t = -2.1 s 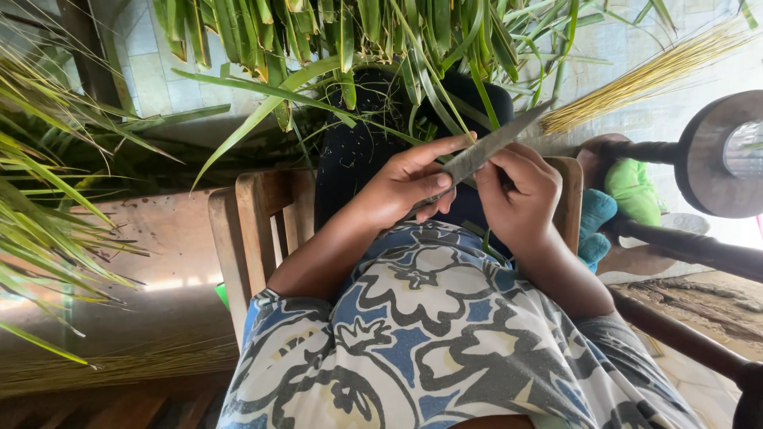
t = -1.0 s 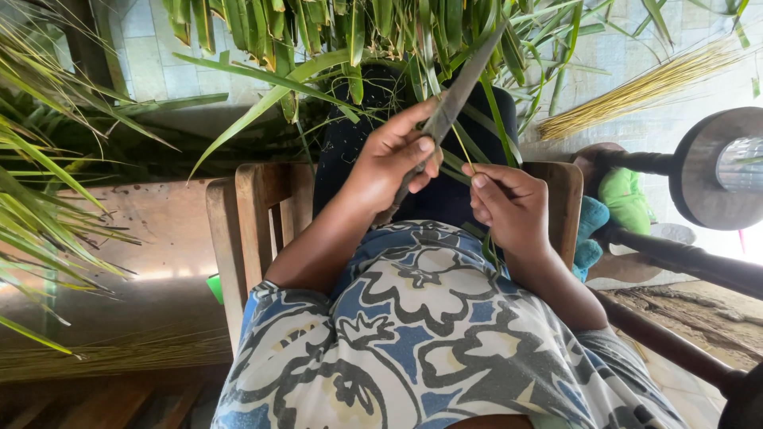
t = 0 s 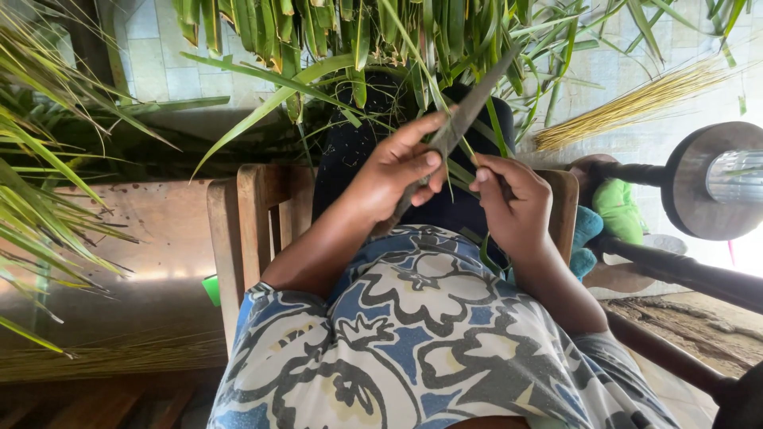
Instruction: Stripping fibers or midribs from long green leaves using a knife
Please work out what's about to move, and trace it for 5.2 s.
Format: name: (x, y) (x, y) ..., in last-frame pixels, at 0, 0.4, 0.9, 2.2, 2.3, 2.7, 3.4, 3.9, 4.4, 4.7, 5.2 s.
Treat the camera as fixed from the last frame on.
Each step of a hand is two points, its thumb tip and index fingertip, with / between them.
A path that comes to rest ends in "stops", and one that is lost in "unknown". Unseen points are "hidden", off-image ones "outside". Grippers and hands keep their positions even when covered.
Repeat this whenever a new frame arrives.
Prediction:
long steel knife: (447, 138) (471, 173) (448, 143) (449, 144) (449, 144) (437, 130) (452, 150) (435, 132) (425, 124) (458, 162) (410, 123)
thin palm leaf midrib: (434, 88) (440, 91) (435, 95) (432, 94) (433, 93) (432, 93) (436, 95) (432, 95) (443, 107) (443, 103) (444, 115)
left hand: (435, 158)/(445, 110) (458, 191)/(476, 140) (438, 163)/(450, 114) (435, 165)/(450, 120) (438, 165)/(451, 118) (429, 151)/(441, 105) (440, 171)/(455, 128) (425, 152)/(437, 108) (417, 148)/(429, 96) (445, 183)/(461, 136) (404, 146)/(411, 88)
right hand: (483, 170)/(478, 159) (492, 162)/(483, 155) (484, 173)/(480, 164) (477, 162)/(472, 157) (480, 167)/(475, 161) (482, 176)/(478, 168) (473, 162)/(472, 158) (476, 176)/(476, 170) (492, 169)/(490, 165) (485, 167)/(485, 161) (495, 170)/(493, 168)

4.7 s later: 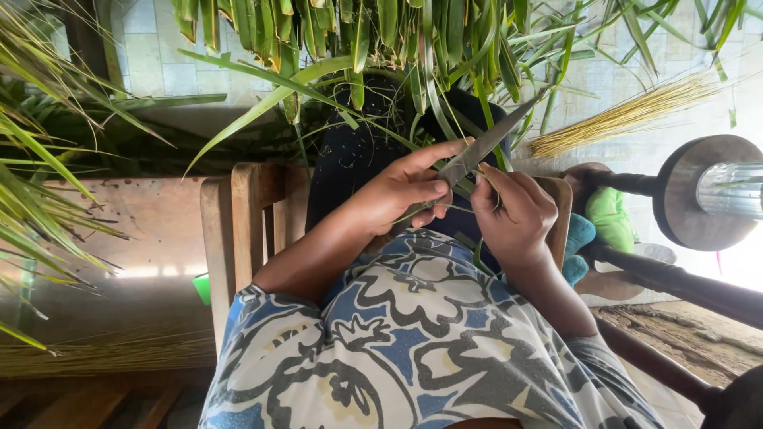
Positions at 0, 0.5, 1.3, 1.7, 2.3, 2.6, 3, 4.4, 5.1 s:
long steel knife: (457, 168) (410, 128) (418, 128) (466, 174) (362, 104) (411, 134) (466, 174) (345, 93) (431, 130)
thin palm leaf midrib: (444, 110) (443, 121) (454, 121) (443, 104) (417, 105) (475, 74) (443, 93) (425, 110) (413, 93)
left hand: (443, 188)/(460, 143) (403, 151)/(411, 93) (412, 150)/(421, 98) (453, 192)/(475, 142) (359, 134)/(353, 68) (396, 157)/(402, 99) (451, 193)/(470, 144) (347, 119)/(332, 59) (420, 152)/(431, 101)
right hand: (483, 174)/(483, 168) (493, 177)/(491, 175) (494, 169)/(497, 167) (484, 159)/(480, 155) (499, 167)/(497, 160) (509, 152)/(498, 149) (487, 162)/(476, 162) (536, 169)/(528, 164) (496, 181)/(497, 176)

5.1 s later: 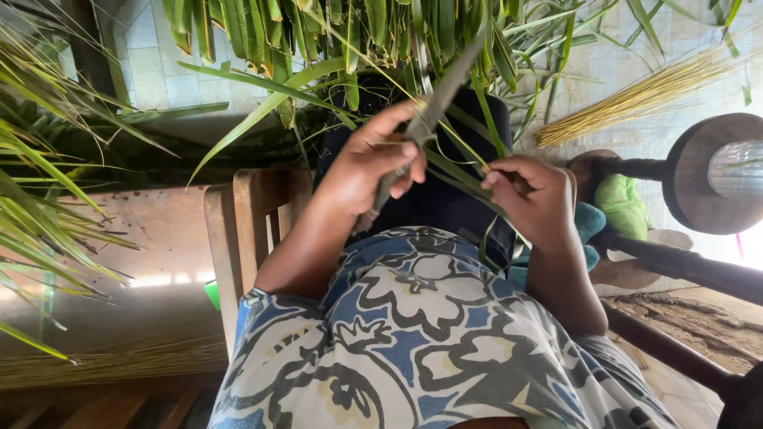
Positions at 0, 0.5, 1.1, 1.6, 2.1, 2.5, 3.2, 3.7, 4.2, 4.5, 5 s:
long steel knife: (422, 126) (473, 169) (411, 112) (476, 170) (466, 164) (403, 106) (465, 161) (412, 113) (444, 144) (402, 117) (424, 137)
thin palm leaf midrib: (403, 91) (443, 84) (441, 96) (445, 89) (445, 86) (440, 97) (437, 89) (407, 82) (417, 84) (394, 83) (406, 83)
left hand: (411, 149)/(420, 98) (462, 187)/(483, 138) (403, 135)/(411, 80) (460, 189)/(481, 136) (452, 183)/(475, 134) (403, 136)/(411, 84) (453, 180)/(472, 130) (404, 135)/(411, 85) (432, 166)/(451, 118) (395, 142)/(402, 84) (413, 158)/(424, 101)
right hand: (491, 175)/(492, 169) (494, 163)/(494, 159) (491, 162)/(494, 153) (495, 152)/(493, 141) (478, 167)/(488, 166) (474, 168)/(475, 160) (475, 154)/(481, 143) (475, 162)/(477, 155) (469, 167)/(473, 153) (480, 171)/(484, 160) (478, 168)/(481, 157)

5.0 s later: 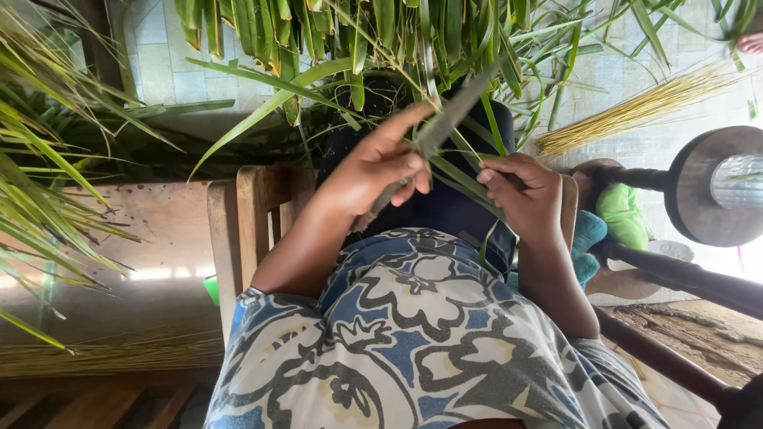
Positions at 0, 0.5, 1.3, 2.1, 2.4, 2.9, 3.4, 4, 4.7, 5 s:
long steel knife: (429, 139) (416, 124) (442, 135) (452, 148) (406, 112) (463, 168) (457, 169) (436, 132) (458, 165) (453, 151)
thin palm leaf midrib: (412, 86) (406, 86) (408, 77) (420, 77) (435, 89) (430, 78) (434, 78) (424, 84) (435, 80) (439, 82)
left hand: (417, 160)/(431, 104) (404, 150)/(420, 94) (431, 157)/(445, 107) (441, 167)/(457, 118) (405, 133)/(411, 79) (451, 187)/(473, 137) (444, 183)/(469, 140) (426, 151)/(440, 104) (443, 182)/(468, 140) (439, 170)/(461, 126)
right hand: (481, 173)/(485, 162) (491, 179)/(494, 168) (484, 157)/(484, 147) (475, 160)/(477, 148) (479, 163)/(477, 154) (476, 159)/(478, 156) (473, 164)/(474, 156) (467, 176)/(467, 166) (473, 172)/(482, 166) (475, 171)/(479, 161)

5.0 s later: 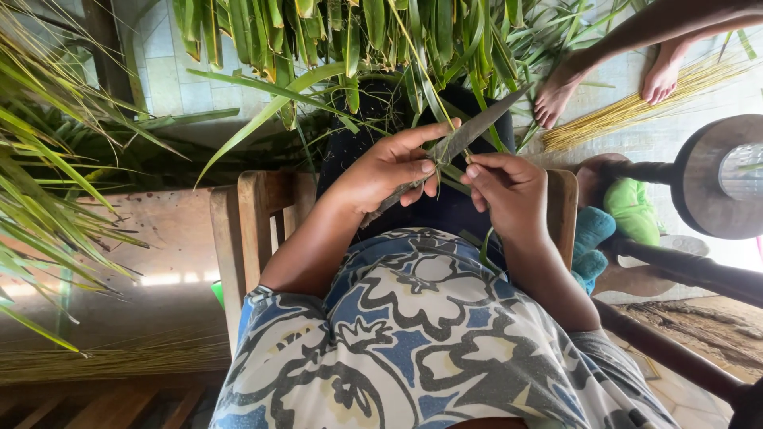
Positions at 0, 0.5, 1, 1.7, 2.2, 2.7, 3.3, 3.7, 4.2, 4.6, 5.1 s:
long steel knife: (446, 149) (432, 141) (431, 136) (442, 144) (456, 159) (432, 129) (458, 163) (459, 169) (441, 137) (433, 138) (459, 158)
left hand: (433, 168)/(452, 123) (421, 161)/(440, 111) (419, 157)/(436, 108) (426, 164)/(445, 117) (444, 176)/(466, 134) (419, 150)/(432, 107) (447, 180)/(471, 134) (445, 183)/(470, 142) (432, 154)/(449, 109) (420, 157)/(439, 108) (447, 176)/(468, 130)
right hand: (470, 168)/(473, 158) (474, 168)/(475, 160) (470, 174)/(472, 166) (471, 171)/(473, 162) (472, 160)/(474, 154) (466, 166)/(460, 163) (473, 154)/(462, 157) (484, 167)/(472, 163) (471, 167)/(461, 177) (474, 159)/(464, 166) (474, 150)/(469, 153)

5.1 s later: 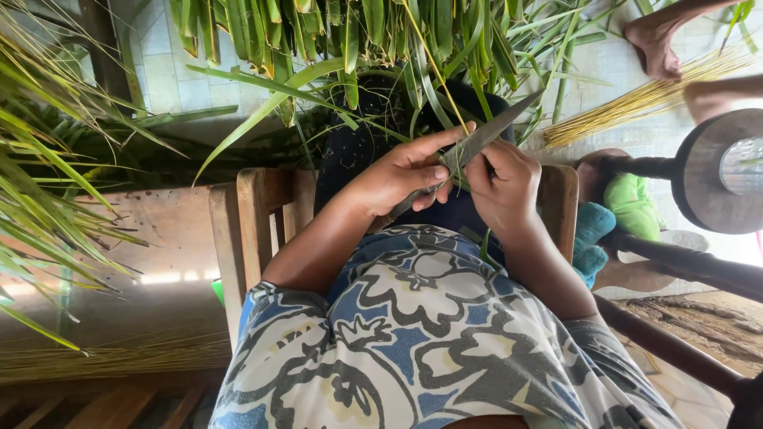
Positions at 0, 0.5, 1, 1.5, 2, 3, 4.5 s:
long steel knife: (459, 155) (429, 125) (451, 159) (412, 115) (447, 146) (461, 165) (455, 147)
thin palm leaf midrib: (436, 72) (421, 74) (416, 74) (403, 73) (454, 66) (432, 79) (433, 66)
left hand: (447, 173)/(468, 127) (419, 143)/(434, 95) (438, 177)/(463, 132) (402, 135)/(414, 83) (433, 166)/(452, 110) (448, 181)/(473, 139) (443, 161)/(459, 119)
right hand: (474, 147)/(469, 150) (470, 163)/(459, 160) (467, 158)/(461, 170) (476, 171)/(465, 174) (480, 144)/(476, 136) (480, 156)/(471, 172) (480, 143)/(474, 162)

